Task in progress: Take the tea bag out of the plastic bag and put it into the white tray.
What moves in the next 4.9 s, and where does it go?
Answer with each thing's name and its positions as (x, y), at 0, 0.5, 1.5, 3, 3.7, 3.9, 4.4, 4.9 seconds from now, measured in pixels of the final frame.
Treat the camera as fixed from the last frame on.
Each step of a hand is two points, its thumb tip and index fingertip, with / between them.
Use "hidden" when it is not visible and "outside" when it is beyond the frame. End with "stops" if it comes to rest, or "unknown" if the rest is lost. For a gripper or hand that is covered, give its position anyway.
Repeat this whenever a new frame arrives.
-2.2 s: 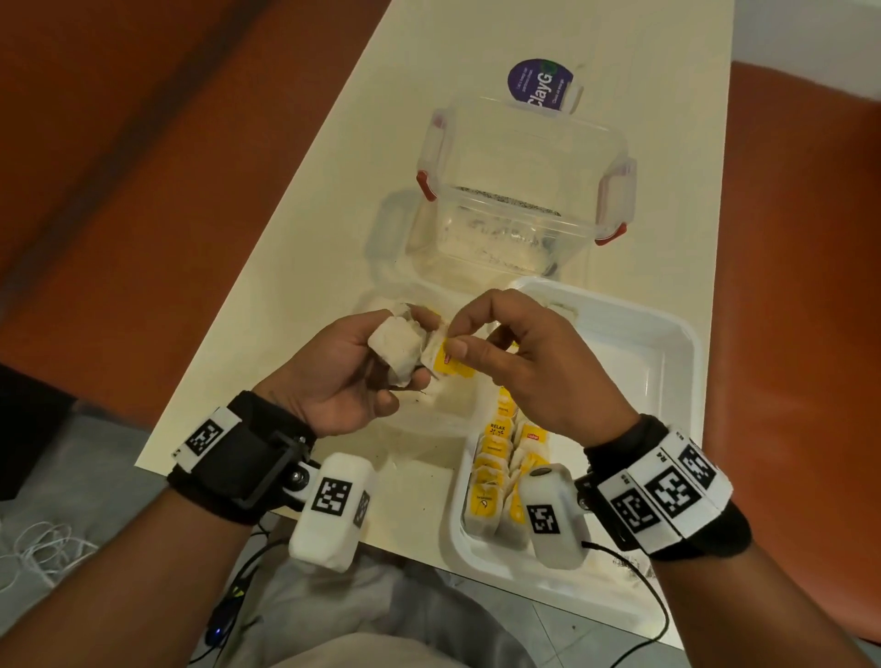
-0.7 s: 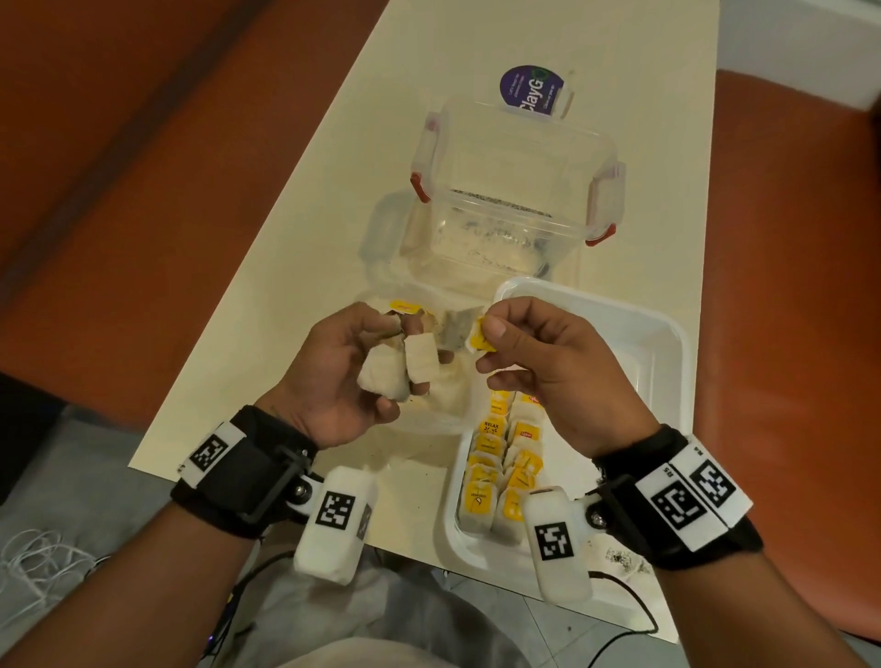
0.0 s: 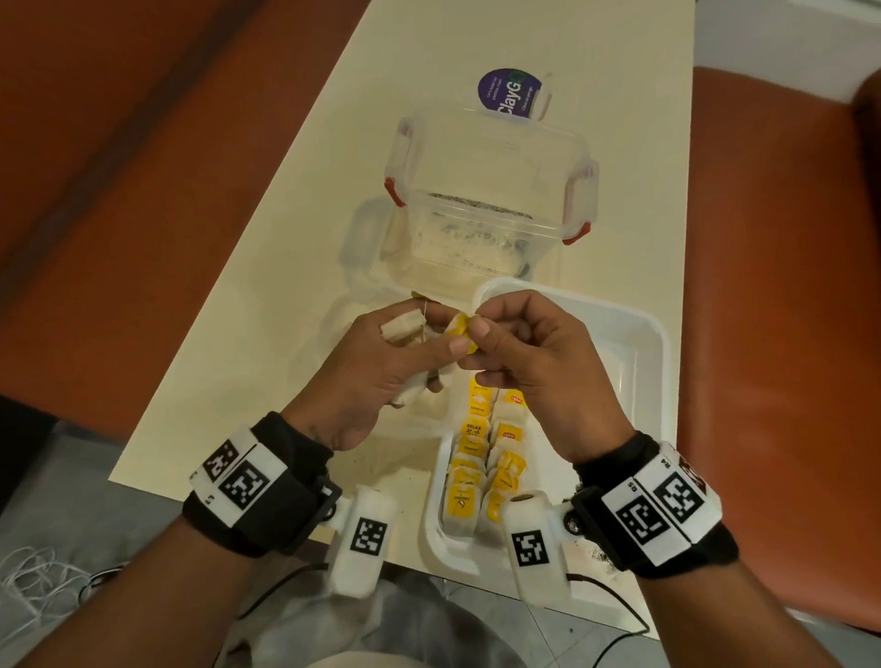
bunch of tea bags: (405, 337) (445, 343) (430, 369) (459, 373) (454, 364) (459, 364) (434, 332) (476, 360)
tea bag with yellow tag: (458, 335) (514, 336) (565, 328) (579, 320) stops
tea bag with yellow tag: hidden hidden hidden hidden (497, 399) (529, 409) (508, 344) (528, 365)
left hand: (473, 335)/(464, 325) (506, 357)/(501, 362) (474, 375)/(484, 376) (516, 406)/(515, 404) (495, 356)/(508, 363) (520, 388)/(521, 377) (488, 345)/(479, 327) (504, 352)/(515, 334)
right hand: (475, 324)/(476, 322) (517, 330)/(524, 334) (570, 326)/(565, 334) (489, 359)/(489, 351) (637, 288)/(597, 316) (676, 280)/(614, 303) (603, 323)/(553, 357) (546, 370)/(546, 358)

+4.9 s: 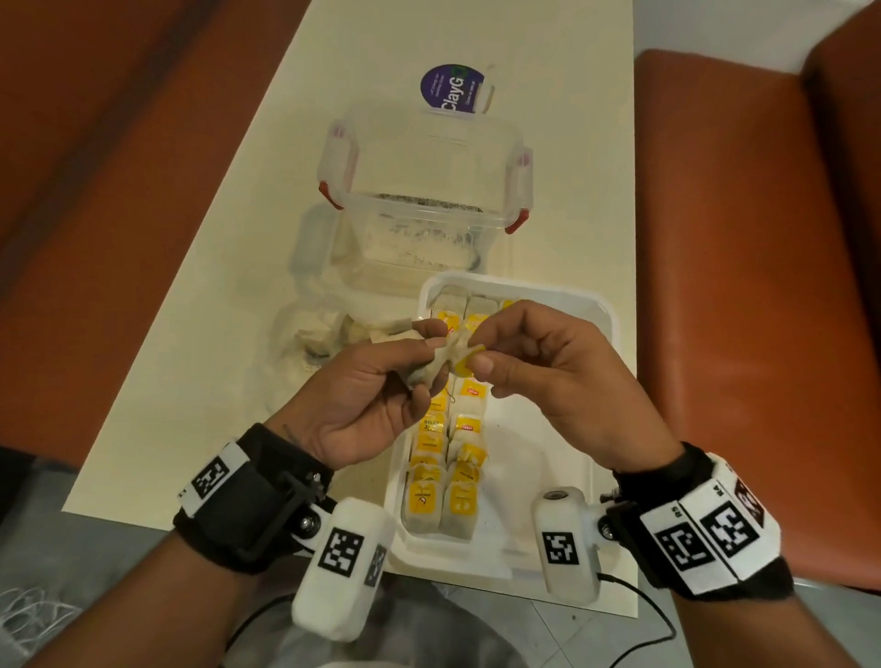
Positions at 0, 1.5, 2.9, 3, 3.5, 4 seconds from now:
bunch of tea bags: (407, 355) (347, 364) (379, 344) (388, 346) (399, 354) (438, 375)
tea bag with yellow tag: (452, 355) (510, 333) (508, 322) stops
plain white tea bag: hidden hidden (429, 344) (437, 349) (454, 355) (489, 360)
left hand: (436, 345)/(444, 326) (395, 370)/(395, 353) (408, 355)/(431, 310) (418, 358)/(442, 313) (429, 370)/(457, 324) (489, 359)/(496, 366)
right hand: (472, 358)/(471, 346) (512, 329)/(514, 318) (474, 340)/(469, 350) (466, 349)/(463, 352) (485, 345)/(479, 337) (511, 355)/(496, 347)

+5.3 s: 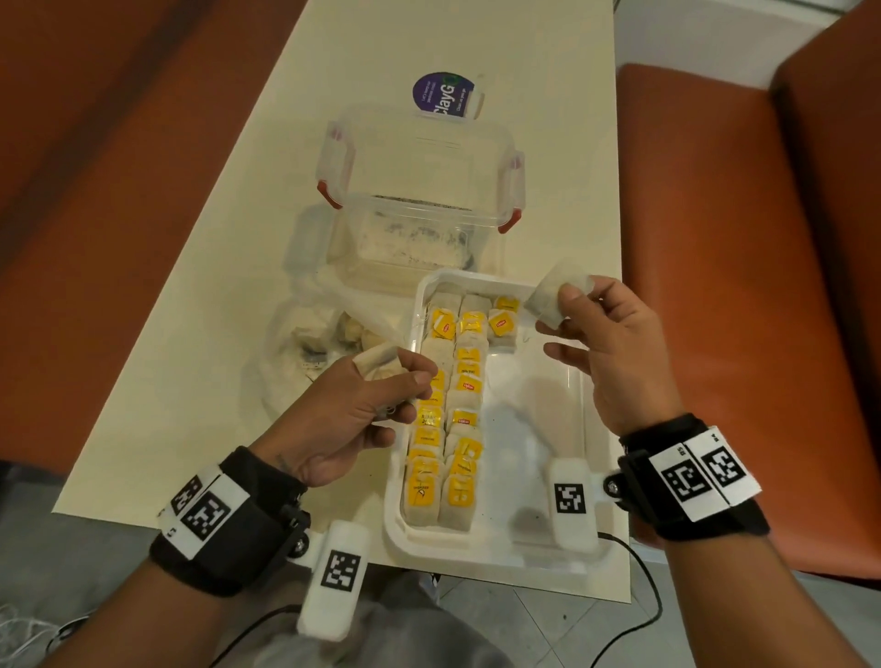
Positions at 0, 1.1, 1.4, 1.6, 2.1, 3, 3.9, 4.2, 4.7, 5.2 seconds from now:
bunch of tea bags: (379, 364) (368, 371) (367, 371) (367, 370) (376, 367) (436, 357) (464, 345) (472, 356) (445, 375) (422, 386)
plain white tea bag: (556, 293) (510, 340) (512, 336) (505, 335) (502, 331) hidden hidden hidden (504, 326) (504, 326)
tea bag with yellow tag: hidden hidden hidden hidden hidden (490, 363) (534, 340) (539, 349) (534, 346) (508, 351)
left hand: (431, 375)/(434, 369) (415, 371)/(418, 372) (418, 372)/(421, 372) (415, 369)/(419, 371) (424, 364)/(428, 365) (452, 380)/(496, 319) (513, 365)/(494, 343) (521, 355)/(509, 353) (490, 376)/(490, 370) (466, 383)/(472, 375)
right hand: (564, 290)/(560, 291) (501, 342)/(527, 329) (498, 350)/(510, 351) (493, 351)/(503, 353) (502, 337)/(523, 327) (497, 354)/(489, 350) (533, 344)/(526, 317) (535, 340)/(528, 325) (535, 346)/(532, 350) (509, 350)/(515, 347)

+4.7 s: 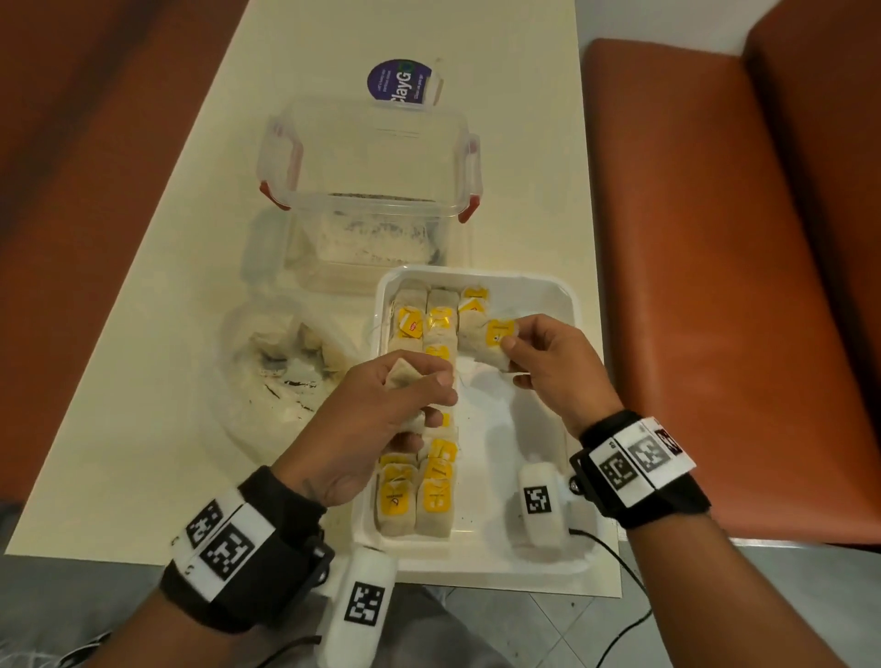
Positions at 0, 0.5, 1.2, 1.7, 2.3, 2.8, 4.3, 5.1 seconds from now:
bunch of tea bags: (403, 377) (373, 392) (369, 394) (378, 361) (389, 340) (416, 371) hidden hidden
tea bag with yellow tag: (493, 340) (472, 347) (467, 341) stops
plain white tea bag: hidden hidden hidden (396, 408) (439, 374) (474, 373) (470, 363) (465, 354)
tea bag with yellow tag: hidden hidden hidden hidden hidden hidden (390, 445) (419, 405)
left hand: (450, 376)/(452, 368) (418, 387)/(429, 376) (412, 389)/(421, 381) (394, 379)/(423, 344) (423, 362)/(429, 311) (468, 366)/(465, 362) (419, 403)/(436, 397) (426, 403)/(431, 374)
right hand: (504, 338)/(501, 342) (480, 344)/(487, 341) (476, 345)/(492, 327) (473, 330)/(489, 328) (450, 376)/(452, 341) (480, 345)/(487, 310) (476, 354)/(479, 353) (479, 330)/(494, 329)

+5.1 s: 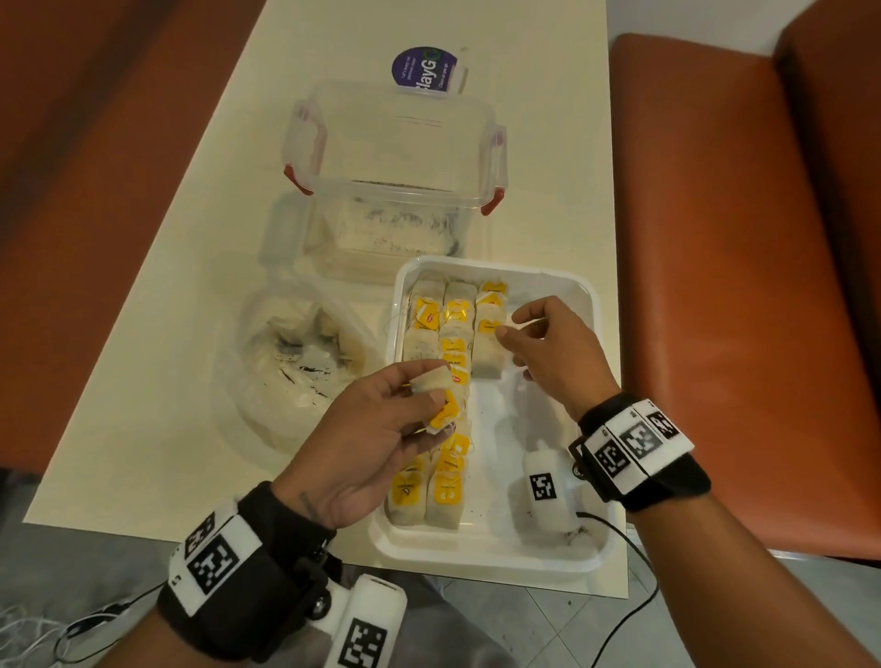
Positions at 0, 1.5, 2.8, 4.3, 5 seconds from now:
tea bag with yellow tag: (436, 397) (488, 381) (488, 364) hidden hidden
clear plastic bag: (306, 362) (306, 362) (306, 362) (325, 354) (319, 358)
left hand: (443, 395)/(449, 366) (451, 414)/(452, 414) (338, 375)/(348, 371) (309, 332)/(301, 320) (275, 316)/(296, 309)
right hand: (497, 325)/(512, 325) (492, 376)/(496, 376) (483, 346)/(511, 342) (393, 317)/(399, 301) (394, 319)/(401, 306)

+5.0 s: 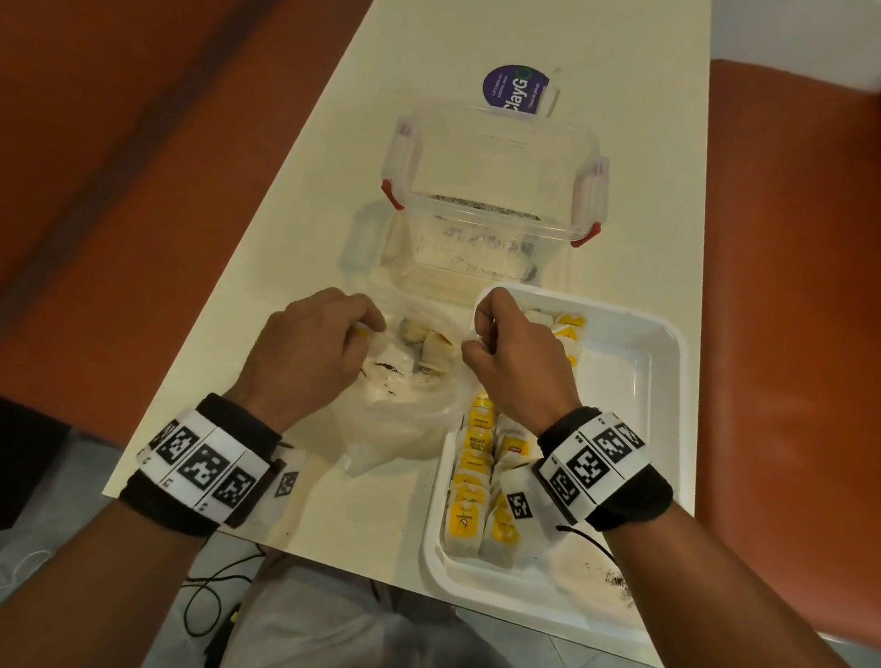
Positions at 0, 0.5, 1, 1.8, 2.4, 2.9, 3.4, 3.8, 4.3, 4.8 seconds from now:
clear plastic bag: (401, 379) (390, 374) (401, 378) (378, 361) stops
bunch of tea bags: hidden hidden (405, 332) (417, 352) (442, 364) (472, 382) (483, 372) (483, 373) (428, 381) (408, 385)
tea bag with yellow tag: hidden hidden hidden (432, 353) (476, 361) (538, 373) (552, 356) (576, 369) (558, 432) (555, 429)
left hand: (357, 328)/(377, 323) (439, 355)/(430, 335) (414, 332)/(419, 324) (434, 335)/(449, 331) (443, 303)/(471, 337) (537, 383)/(536, 376) (539, 396)/(533, 365) (533, 368)/(535, 380) (462, 369)/(488, 391) (443, 370)/(469, 395)
right hand: (473, 344)/(484, 333) (465, 354)/(475, 350) (468, 347)/(476, 344) (419, 370)/(425, 334) (520, 349)/(495, 350) (562, 361)/(529, 355) (555, 363)/(552, 366) (580, 369)/(589, 366) (554, 438)/(566, 437) (555, 431)/(560, 421)

